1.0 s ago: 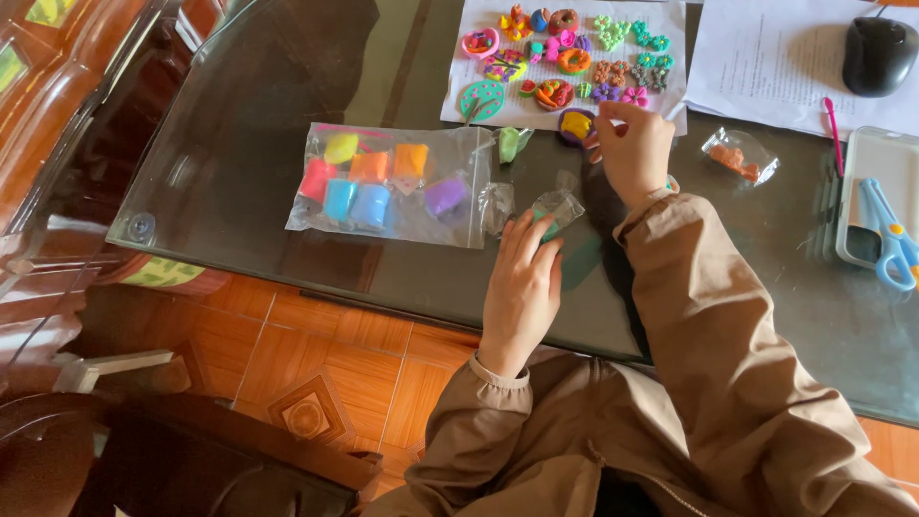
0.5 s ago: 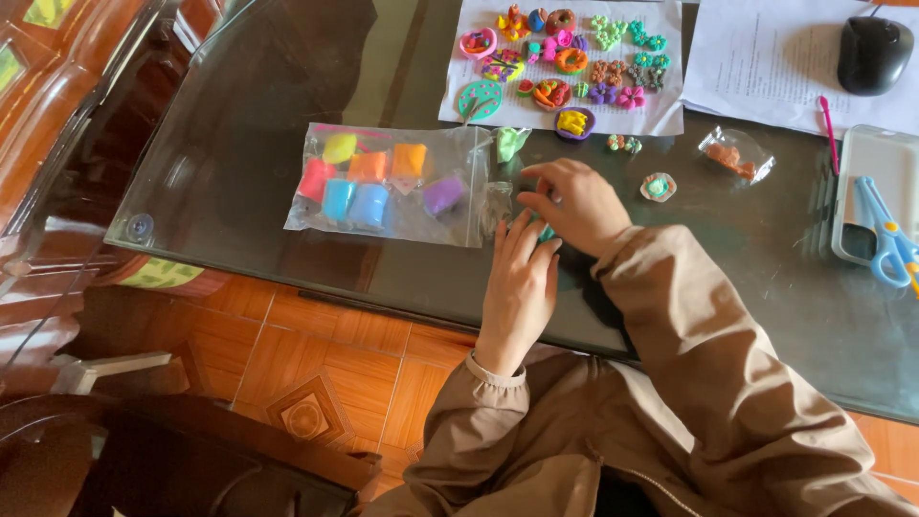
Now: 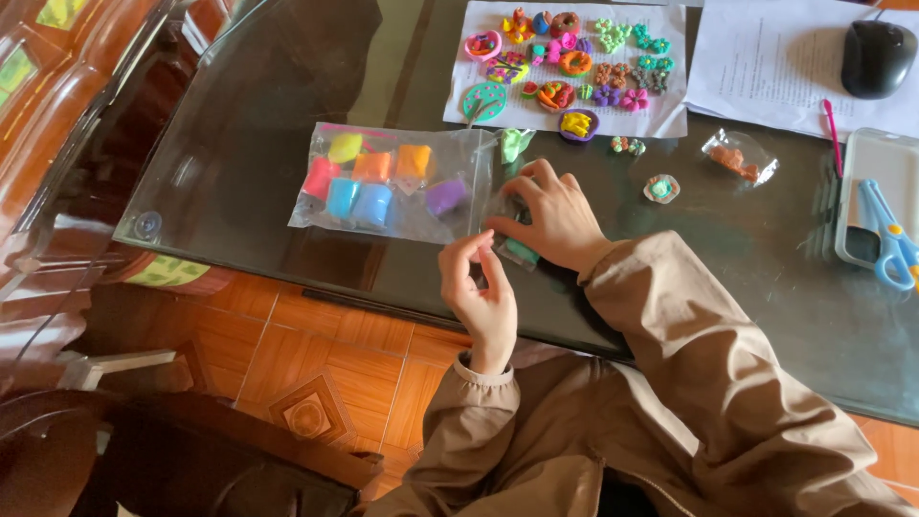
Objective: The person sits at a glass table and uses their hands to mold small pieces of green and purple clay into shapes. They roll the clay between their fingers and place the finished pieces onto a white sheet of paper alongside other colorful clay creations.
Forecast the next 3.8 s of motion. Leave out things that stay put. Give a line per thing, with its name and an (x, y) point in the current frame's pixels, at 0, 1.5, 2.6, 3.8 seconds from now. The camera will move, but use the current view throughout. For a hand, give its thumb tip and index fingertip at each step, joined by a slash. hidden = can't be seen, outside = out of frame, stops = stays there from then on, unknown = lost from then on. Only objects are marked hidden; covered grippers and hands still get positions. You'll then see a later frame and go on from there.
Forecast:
clear zip bag of colored clay packets: (393, 182) (361, 189) (391, 183) (406, 188)
purple clay packet: (447, 197) (418, 203) (535, 162) (428, 203)
empty clear plastic wrapper: (503, 208) (551, 204) stops
left hand: (483, 243)/(490, 231) (446, 231)/(446, 231) (489, 214)/(461, 191) (560, 227)/(554, 212)
right hand: (487, 225)/(504, 192) (458, 202)/(434, 186) (537, 176)/(551, 150) (625, 225)/(628, 209)

